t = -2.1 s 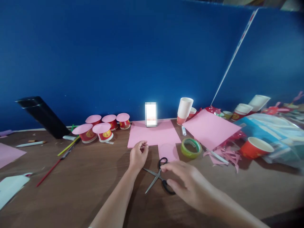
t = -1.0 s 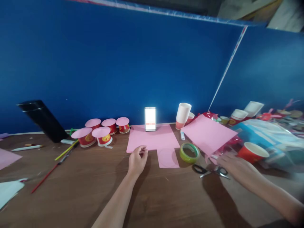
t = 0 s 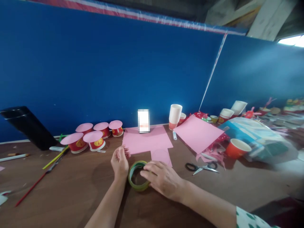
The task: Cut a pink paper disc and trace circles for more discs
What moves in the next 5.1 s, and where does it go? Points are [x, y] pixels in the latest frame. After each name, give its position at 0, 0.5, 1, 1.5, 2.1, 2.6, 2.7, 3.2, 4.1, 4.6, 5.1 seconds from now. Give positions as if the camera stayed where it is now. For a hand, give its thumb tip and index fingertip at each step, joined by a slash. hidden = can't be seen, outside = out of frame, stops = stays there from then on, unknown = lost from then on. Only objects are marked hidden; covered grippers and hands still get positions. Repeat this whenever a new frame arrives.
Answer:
green tape roll: [140, 176] [140, 176] [140, 176] [142, 177] [140, 177] [141, 177] [141, 178] [173, 148] [179, 147] stops
small pink paper square: [161, 157] [166, 159] [175, 158] stops
left hand: [122, 147]/[125, 145] [123, 146]/[126, 146] [124, 146]/[127, 146] [124, 147]/[128, 146] [125, 148]/[128, 147] [128, 148]/[131, 146] stops
right hand: [150, 181]/[143, 174] [171, 170]/[169, 169] [149, 185]/[146, 174] [152, 188]/[148, 171] [153, 194]/[145, 172] [151, 198]/[145, 174] [151, 191]/[147, 178] [178, 156]/[177, 152] [208, 141]/[212, 137] [207, 140]/[209, 137] [205, 140]/[207, 139]

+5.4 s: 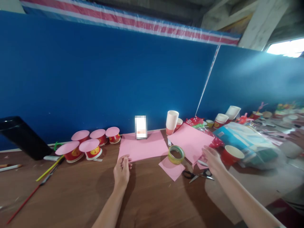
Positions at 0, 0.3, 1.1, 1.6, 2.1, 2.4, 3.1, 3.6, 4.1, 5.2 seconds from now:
green tape roll: [176, 155] [176, 155] [176, 155] [176, 155] [176, 155] [176, 155] [176, 155] [176, 154] [168, 160] [156, 196]
small pink paper square: [172, 169] [172, 169] [172, 169] [172, 169] [172, 169] [172, 169] [172, 169] [172, 169] [172, 169] [180, 152]
large pink paper sheet: [191, 142] [190, 143] [182, 148] [148, 198] [144, 196] stops
left hand: [127, 157]/[129, 155] [127, 157]/[129, 155] [113, 156]/[116, 154] [115, 155]/[118, 155] [130, 159]/[130, 158] [137, 167]/[136, 166] [139, 169]/[138, 169] stops
right hand: [200, 148]/[202, 146] [199, 148]/[201, 146] [178, 191]/[172, 176] outside outside outside [170, 185]/[166, 178] [179, 168]/[172, 158] [176, 170]/[169, 167] [177, 161]/[177, 157]

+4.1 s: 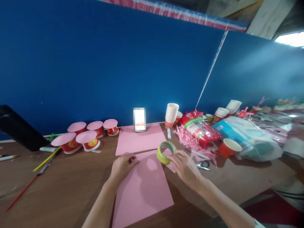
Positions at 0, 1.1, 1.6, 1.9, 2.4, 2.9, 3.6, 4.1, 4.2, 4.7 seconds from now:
green tape roll: [166, 153] [154, 185] [157, 188] [162, 177] [173, 165] [155, 160] [147, 164] [148, 165] stops
small pink paper square: [171, 166] [178, 145] [181, 148] stops
large pink paper sheet: [143, 187] [143, 187] [141, 189] [148, 187] [158, 189] [164, 190] [162, 191] stops
left hand: [137, 160]/[136, 160] [138, 160]/[136, 160] [140, 160]/[138, 160] [144, 162]/[143, 159] [152, 184]/[151, 174] [154, 193]/[154, 181] [154, 195]/[153, 190] [154, 193]/[153, 193] stops
right hand: [174, 162]/[168, 159] [176, 153]/[176, 150] [162, 206]/[161, 194] [170, 188]/[168, 186] [182, 173]/[184, 177] [160, 168]/[155, 166] [149, 175]/[149, 171] [147, 178]/[152, 153] [148, 176]/[152, 153] [150, 174]/[152, 153]

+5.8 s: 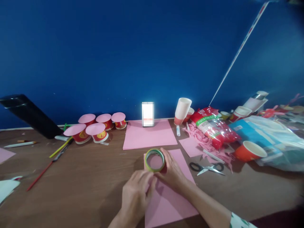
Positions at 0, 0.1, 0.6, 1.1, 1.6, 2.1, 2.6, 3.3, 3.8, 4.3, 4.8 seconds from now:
green tape roll: [155, 160] [154, 161] [155, 161] [155, 162] [155, 162] [169, 146] [157, 160] [156, 161] stops
left hand: [152, 181]/[153, 176] [142, 171]/[143, 164] [142, 154]/[143, 150] [147, 148]/[150, 143] [150, 146]/[154, 144] stops
right hand: [155, 172]/[161, 148] [155, 172]/[161, 148] [155, 173]/[160, 149] [156, 173]/[158, 150] [156, 173]/[159, 150] [172, 150]/[175, 140] [156, 170]/[163, 148] [155, 171]/[161, 151] stops

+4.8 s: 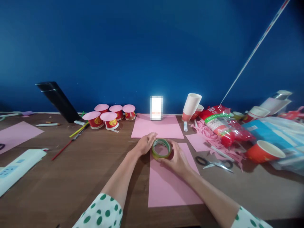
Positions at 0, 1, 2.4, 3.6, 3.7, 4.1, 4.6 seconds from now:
left hand: [156, 134]/[159, 135] [156, 134]/[159, 135] [157, 135]/[160, 136] [164, 161]/[159, 134] [164, 162]/[159, 135] [164, 158]/[160, 137] [164, 156]/[162, 139]
right hand: [160, 158]/[166, 141] [160, 159]/[166, 142] [160, 160]/[166, 141] [161, 159]/[166, 141] [160, 160]/[166, 141] [162, 160]/[166, 141] [168, 160]/[174, 138]

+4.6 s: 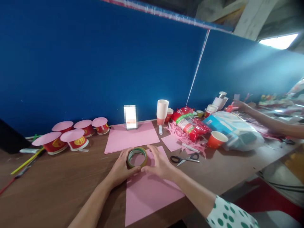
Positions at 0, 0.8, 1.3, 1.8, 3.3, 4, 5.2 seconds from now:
white pen: [190, 148] hidden hidden hidden hidden [146, 149] [140, 146]
right hand: [144, 169]/[147, 145] [185, 144]/[183, 142] [182, 141]/[180, 140] [172, 137]/[173, 139] [173, 134]/[172, 131] [143, 152]/[140, 147] [138, 147]/[142, 148]

